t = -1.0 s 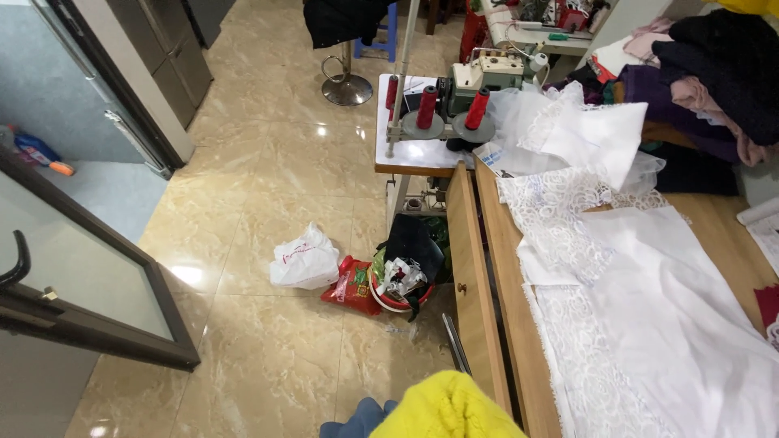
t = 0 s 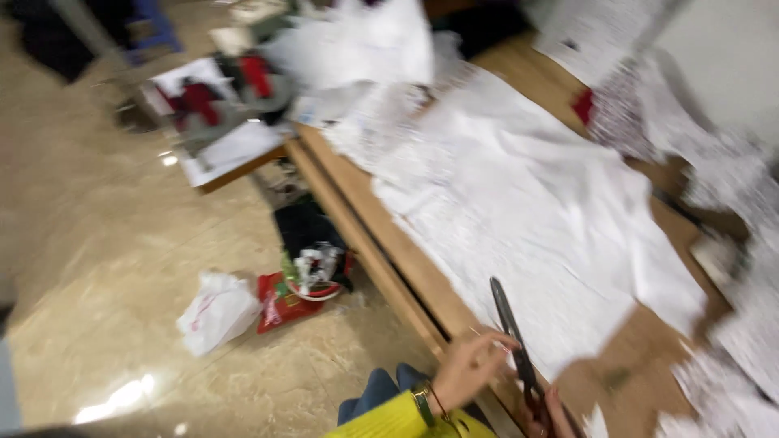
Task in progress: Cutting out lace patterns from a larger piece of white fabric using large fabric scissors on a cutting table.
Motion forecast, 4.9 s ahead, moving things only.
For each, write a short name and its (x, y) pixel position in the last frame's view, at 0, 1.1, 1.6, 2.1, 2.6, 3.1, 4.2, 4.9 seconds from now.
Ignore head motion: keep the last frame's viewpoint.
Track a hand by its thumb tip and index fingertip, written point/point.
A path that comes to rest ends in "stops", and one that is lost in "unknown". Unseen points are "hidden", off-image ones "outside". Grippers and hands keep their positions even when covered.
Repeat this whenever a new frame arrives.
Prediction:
large fabric scissors: (523, 363) (715, 371) (700, 354) (714, 348) (728, 372) (746, 376) (714, 335) (709, 331)
left hand: (509, 348)/(517, 347) (614, 337)/(603, 300) (613, 334)/(599, 297) (612, 334)/(600, 293) (594, 324)/(589, 316) (590, 351)/(604, 338) (616, 312)/(617, 311) (625, 328)/(602, 296)
right hand: (552, 385)/(513, 378) (757, 366)/(693, 403) (731, 357)/(700, 390) (747, 357)/(706, 371) outside/(738, 407) outside/(758, 419) (756, 340)/(727, 373) (744, 345)/(705, 361)

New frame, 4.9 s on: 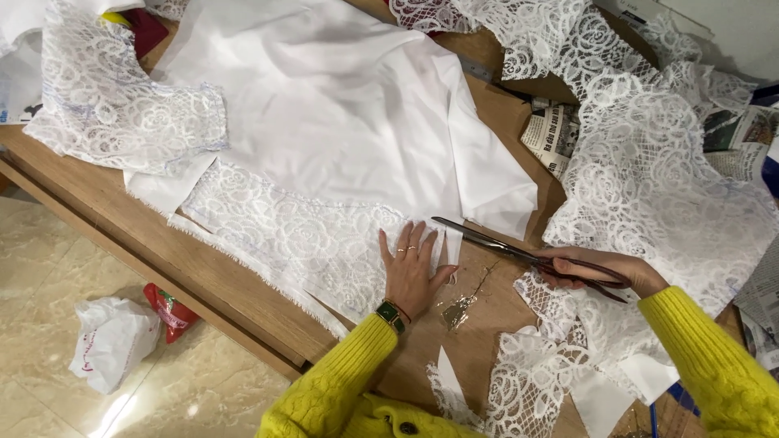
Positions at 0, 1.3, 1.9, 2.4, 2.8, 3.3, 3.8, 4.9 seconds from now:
large fabric scissors: (523, 254) (523, 256) (506, 251) (502, 249) (494, 248) (487, 248) (479, 250) (461, 253)
left hand: (459, 264)/(436, 233) (437, 254)/(413, 222) (436, 256)/(412, 222) (431, 253)/(406, 222) (419, 249)/(396, 218) stops
right hand: (550, 268)/(526, 285) (549, 267)/(513, 262) (524, 257)/(504, 261) (512, 266)/(499, 245) (505, 258)/(488, 241) (493, 259)/(480, 241) (486, 258)/(478, 244) (458, 267)/(461, 250)

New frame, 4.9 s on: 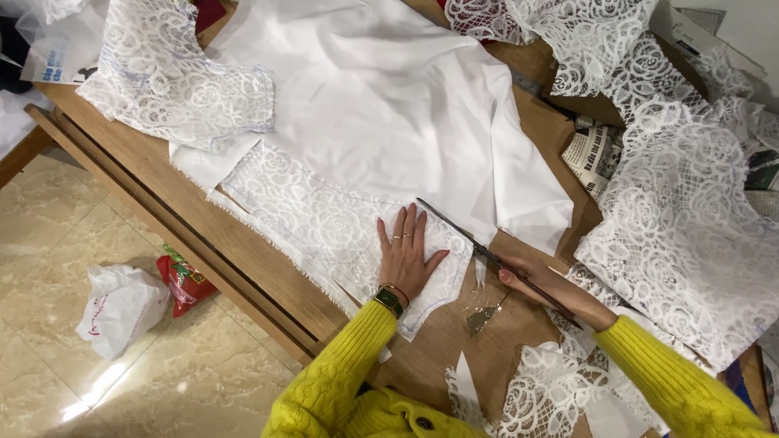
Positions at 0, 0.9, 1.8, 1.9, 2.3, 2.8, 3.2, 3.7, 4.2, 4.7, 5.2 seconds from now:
large fabric scissors: (492, 258) (504, 226) (493, 208) (493, 207) (496, 209) (476, 210) (471, 211) (462, 211) (452, 211) (442, 212) (426, 214)
left hand: (451, 251)/(424, 214) (420, 236)/(391, 203) unknown
right hand: (490, 271)/(490, 255) (518, 227)/(503, 223) (505, 219)/(490, 207) (504, 219)/(489, 206) (508, 220)/(491, 211) (491, 215)/(471, 209) (481, 219)/(466, 209) (469, 218)/(458, 211) (448, 221)/(446, 214) (439, 219)/(443, 222) (422, 226)/(433, 227)

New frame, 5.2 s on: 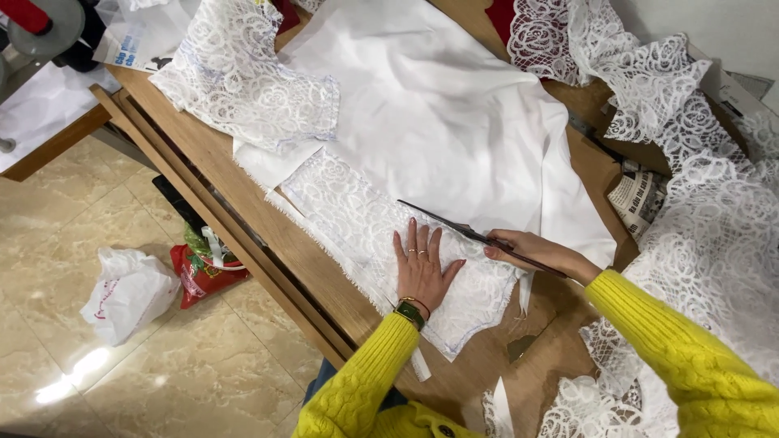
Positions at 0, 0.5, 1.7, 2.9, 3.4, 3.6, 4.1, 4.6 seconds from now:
large fabric scissors: (480, 237) (483, 239) (458, 236) (434, 227) (430, 227) (422, 223) (414, 216) (396, 203)
left hand: (466, 260)/(438, 228) (438, 248)/(420, 221) (384, 226)/(370, 194) (357, 195)/(342, 165) (355, 194)/(341, 165) (355, 193)/(338, 163) stops
right hand: (478, 248)/(482, 250) (479, 249)/(486, 248) (440, 237)/(453, 239) (416, 221)/(430, 237) (413, 214)/(428, 233) (400, 211)/(417, 230) (394, 206)/(410, 224) (366, 191)/(387, 211)

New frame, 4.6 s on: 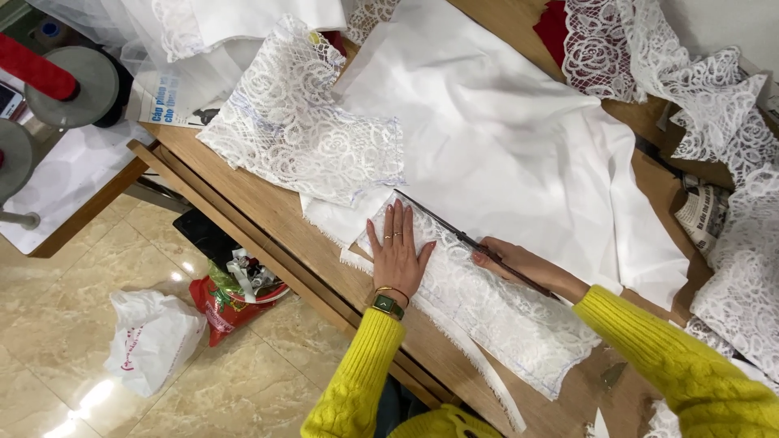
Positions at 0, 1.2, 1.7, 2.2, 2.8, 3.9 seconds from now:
large fabric scissors: (475, 245) (553, 307) (610, 348) (604, 343) (609, 355) (610, 354)
long white lace pattern piece: (469, 290) (469, 290) (467, 291) (480, 295) (540, 336) outside
left hand: (435, 241)/(409, 208) (434, 237)/(407, 204) (404, 215)/(381, 194) (404, 215)/(400, 210) (520, 306)/(505, 273) (479, 379)/(476, 364)
right hand: (466, 248)/(478, 260) (545, 323)/(546, 317) (610, 377)/(632, 365) (608, 379)/(634, 360) (631, 395)/(646, 367) (758, 336)/outside

